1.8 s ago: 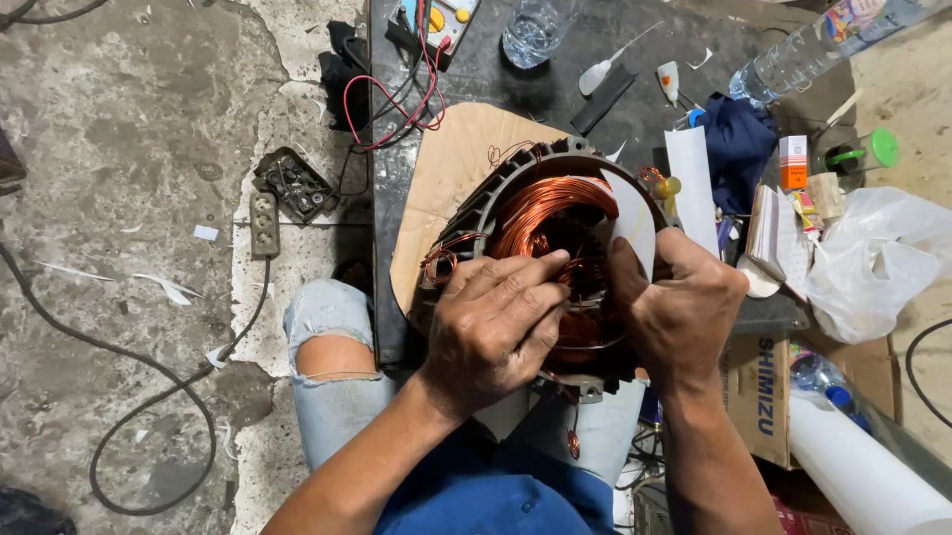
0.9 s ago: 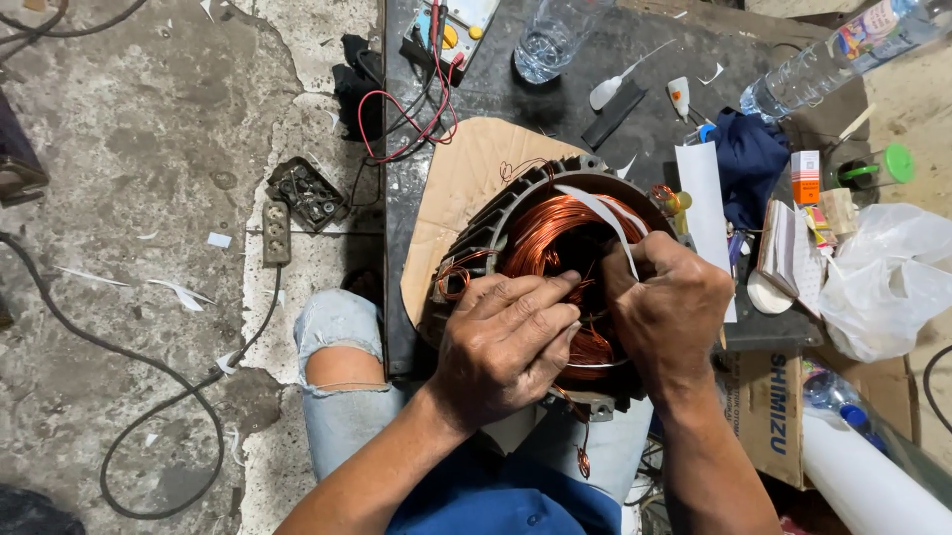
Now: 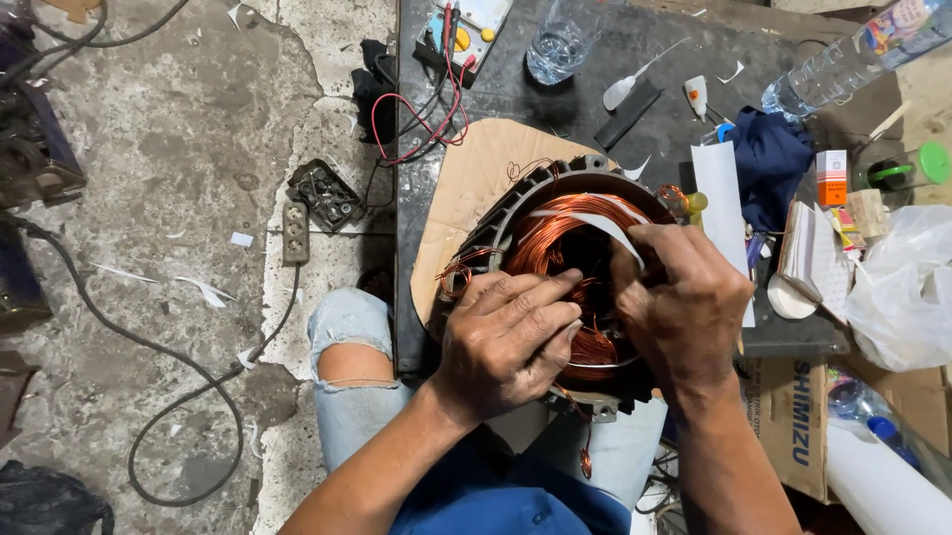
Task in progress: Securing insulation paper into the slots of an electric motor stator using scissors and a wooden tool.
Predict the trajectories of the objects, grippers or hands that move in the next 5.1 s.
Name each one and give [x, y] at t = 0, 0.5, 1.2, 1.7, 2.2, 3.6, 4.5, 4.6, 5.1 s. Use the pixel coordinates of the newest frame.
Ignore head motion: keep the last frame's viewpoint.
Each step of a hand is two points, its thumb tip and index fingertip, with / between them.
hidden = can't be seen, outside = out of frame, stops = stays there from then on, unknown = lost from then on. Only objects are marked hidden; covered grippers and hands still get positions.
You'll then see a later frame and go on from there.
motor stator with copper windings: [573, 282] [585, 282] [595, 294] [593, 297] [598, 292] [620, 283] [621, 282] [623, 279] [628, 271]
curved white insulation paper: [607, 227] [600, 231] [594, 224] [534, 210] [531, 210] [600, 224] [625, 229] stops
large metal scissors: hidden hidden hidden hidden hidden [795, 293] [795, 293] [795, 293] [703, 287]
left hand: [571, 322]/[581, 315] [576, 324]/[585, 315] [509, 262]/[513, 233] [507, 244]/[517, 240] [504, 250]/[511, 244] [548, 229]/[546, 229] [547, 226]/[558, 202] [550, 226]/[563, 207] [558, 254]/[567, 238]
right hand: [620, 232]/[629, 233] [632, 242]/[621, 237] [612, 226]/[623, 215] [562, 240]/[554, 236] [554, 224]/[561, 240] [638, 242]/[638, 220] [762, 238]/[740, 204] [812, 220]/[800, 205] [672, 308]/[684, 300]

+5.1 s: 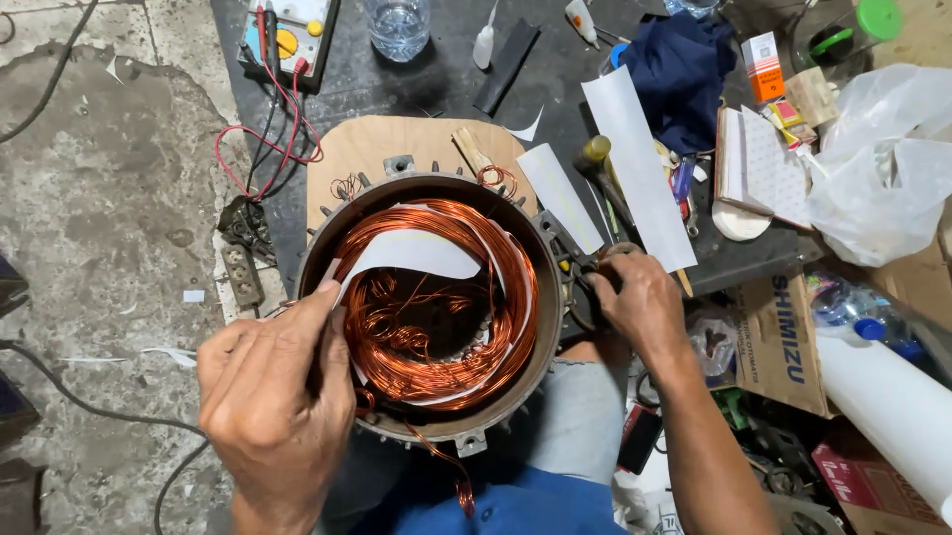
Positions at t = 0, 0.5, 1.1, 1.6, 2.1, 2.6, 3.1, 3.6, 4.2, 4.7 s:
motor stator with copper windings: [428, 302] [397, 324] [356, 329] [345, 327] [347, 329] [346, 331] [338, 333] [327, 338] [328, 343] [329, 370]
curved white insulation paper: [414, 253] [379, 269] [356, 288] [352, 295] [357, 289] [355, 291] [348, 294] [337, 298] [338, 301] [312, 305]
large metal scissors: [610, 250] [602, 272] [471, 181] [413, 201] [414, 193] [375, 215] [376, 216] [355, 221] [335, 139] [597, 228]
left hand: [332, 309]/[334, 291] [358, 348]/[345, 311] [346, 367]/[346, 317] [344, 375]/[344, 321] [353, 373]/[348, 321] [355, 373]/[345, 324] [351, 372]/[342, 325] [340, 371]/[336, 327] [344, 370]/[336, 327] [324, 368]/[258, 327]
right hand: [591, 277]/[604, 263] [592, 301]/[605, 271] [534, 202]/[540, 140] [492, 170]/[474, 135] [483, 164]/[472, 122] [449, 180]/[444, 136] [447, 176]/[443, 143] [420, 189]/[425, 156] [426, 129]/[421, 59] [614, 241]/[617, 222]

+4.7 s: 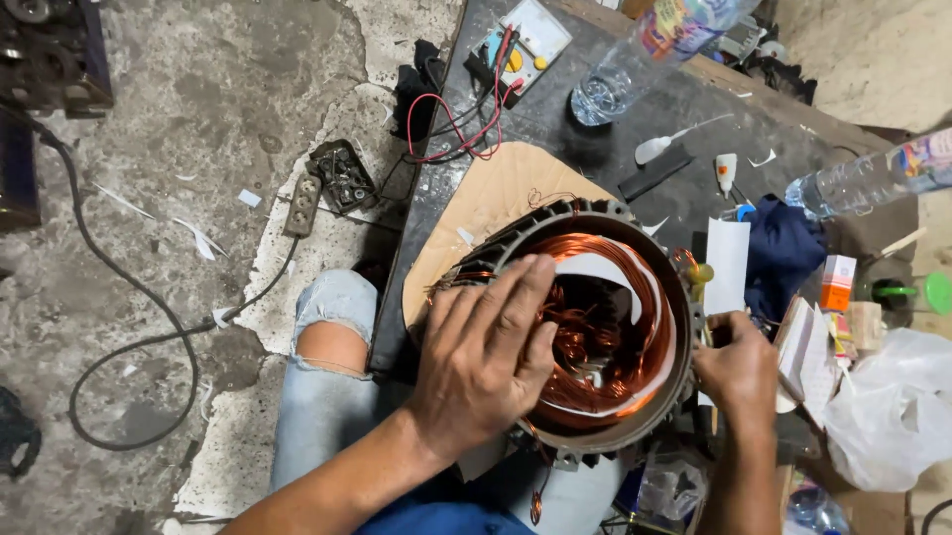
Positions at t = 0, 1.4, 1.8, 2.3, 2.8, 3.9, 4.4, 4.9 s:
motor stator with copper windings: [573, 327] [592, 334] [593, 331] [606, 332] [608, 334] stops
curved white insulation paper: [598, 272] [577, 257] [571, 257] [576, 257] [570, 256] [632, 267] stops
large metal scissors: [702, 330] hidden hidden [695, 365] stops
left hand: [553, 323]/[545, 265] [546, 264]/[549, 257] [546, 263]/[537, 258] [532, 271]/[530, 270] [551, 268]/[547, 262] [580, 354]/[562, 299] [557, 326]/[569, 289] [562, 295]/[579, 288]
right hand: [700, 348]/[708, 333] [627, 264]/[614, 262] [620, 258]/[615, 269] [637, 265]/[635, 282] [646, 264]/[627, 281] [735, 289]/[687, 256] [742, 331]/[702, 285] [723, 383]/[709, 360]

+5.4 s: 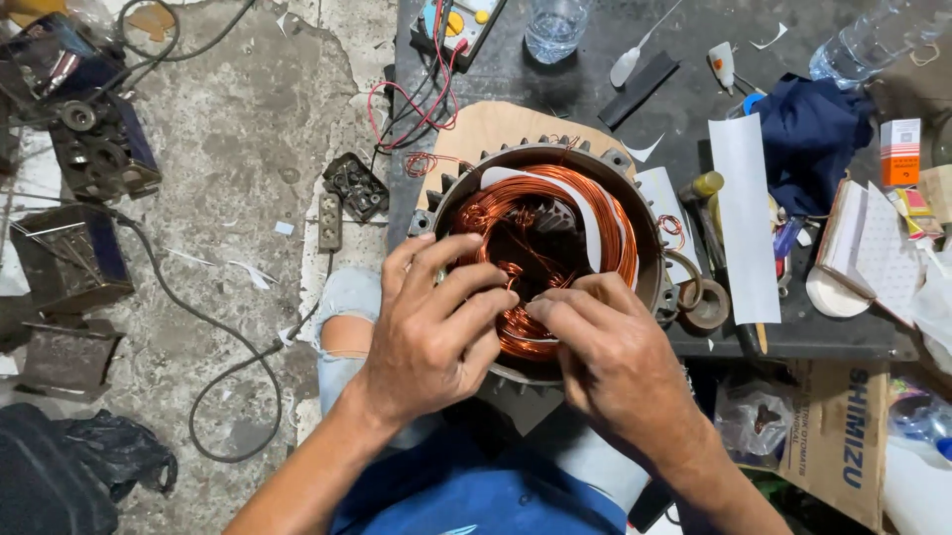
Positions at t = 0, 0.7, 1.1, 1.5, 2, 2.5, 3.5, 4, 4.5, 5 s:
curved white insulation paper: [565, 189] [565, 189] [565, 189] [565, 189] [552, 181] [553, 176] [540, 182] [540, 180] [534, 177] [524, 173]
left hand: [496, 308]/[510, 299] [504, 211]/[493, 216] [502, 219]/[502, 214] [503, 241]/[497, 235] [496, 189]/[470, 171] [504, 168]/[498, 191] [471, 168]/[481, 191] [486, 167]/[480, 189] [519, 193]/[475, 194] [510, 214]/[476, 199]
right hand: [568, 326]/[533, 309] [500, 318]/[510, 261] [503, 277]/[526, 276] [512, 275]/[510, 239] [484, 344]/[501, 297] [554, 191]/[558, 189] [570, 176]/[562, 192] [573, 180]/[561, 192] [575, 181]/[559, 181] [566, 176]/[560, 186]

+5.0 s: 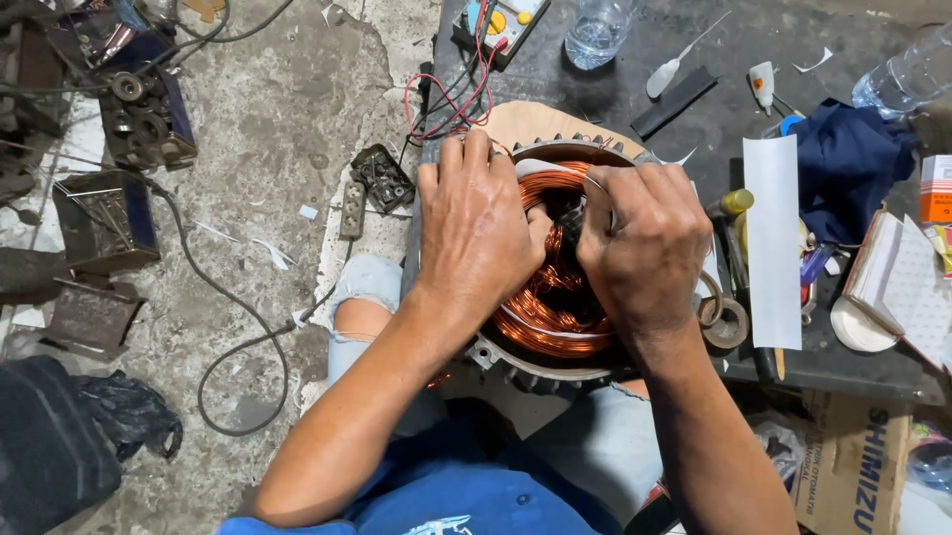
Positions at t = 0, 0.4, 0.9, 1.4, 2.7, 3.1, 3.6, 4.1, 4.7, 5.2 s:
curved white insulation paper: [553, 168] [557, 168] [552, 169] [527, 168] [532, 173] [526, 175] [538, 167] [540, 166] [552, 166] [582, 179]
left hand: [536, 206]/[504, 189] [538, 225]/[503, 195] [531, 220]/[503, 201] [541, 221]/[504, 200] [515, 230]/[495, 199] [511, 231]/[498, 202] [486, 208]/[503, 198] [486, 206]/[505, 194] [501, 198]/[509, 167] [549, 158]/[541, 179]
right hand: [596, 171]/[589, 181] [591, 177]/[588, 178] [574, 177]/[567, 169] [553, 167]/[557, 179] [571, 164]/[578, 193] [554, 163]/[566, 193] [580, 172]/[577, 195] [574, 174]/[582, 187] [609, 189]/[604, 203] [623, 184]/[620, 226]

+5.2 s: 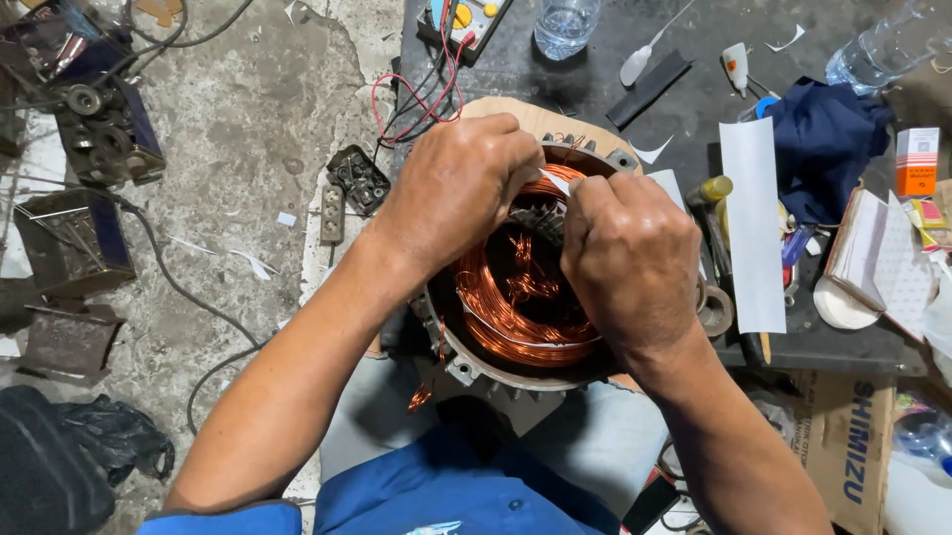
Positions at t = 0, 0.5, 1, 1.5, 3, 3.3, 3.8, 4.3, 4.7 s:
curved white insulation paper: [556, 181] [570, 187] [575, 192] [580, 195] [572, 183] [572, 184] [565, 183] [578, 190] [576, 191]
left hand: [521, 162]/[514, 184] [545, 159]/[514, 178] [539, 165]/[525, 180] [547, 164]/[526, 175] [549, 165]/[534, 177] [543, 168]/[545, 179] [550, 160]/[524, 176] [562, 166]/[543, 174] [542, 176]/[536, 181]
right hand: [598, 187]/[597, 230] [601, 195]/[604, 234] [600, 207]/[606, 240] [593, 199]/[606, 239] [589, 188]/[611, 220] [599, 194]/[607, 226] [595, 185]/[609, 219] [596, 203]/[592, 205] [656, 251]/[648, 230]

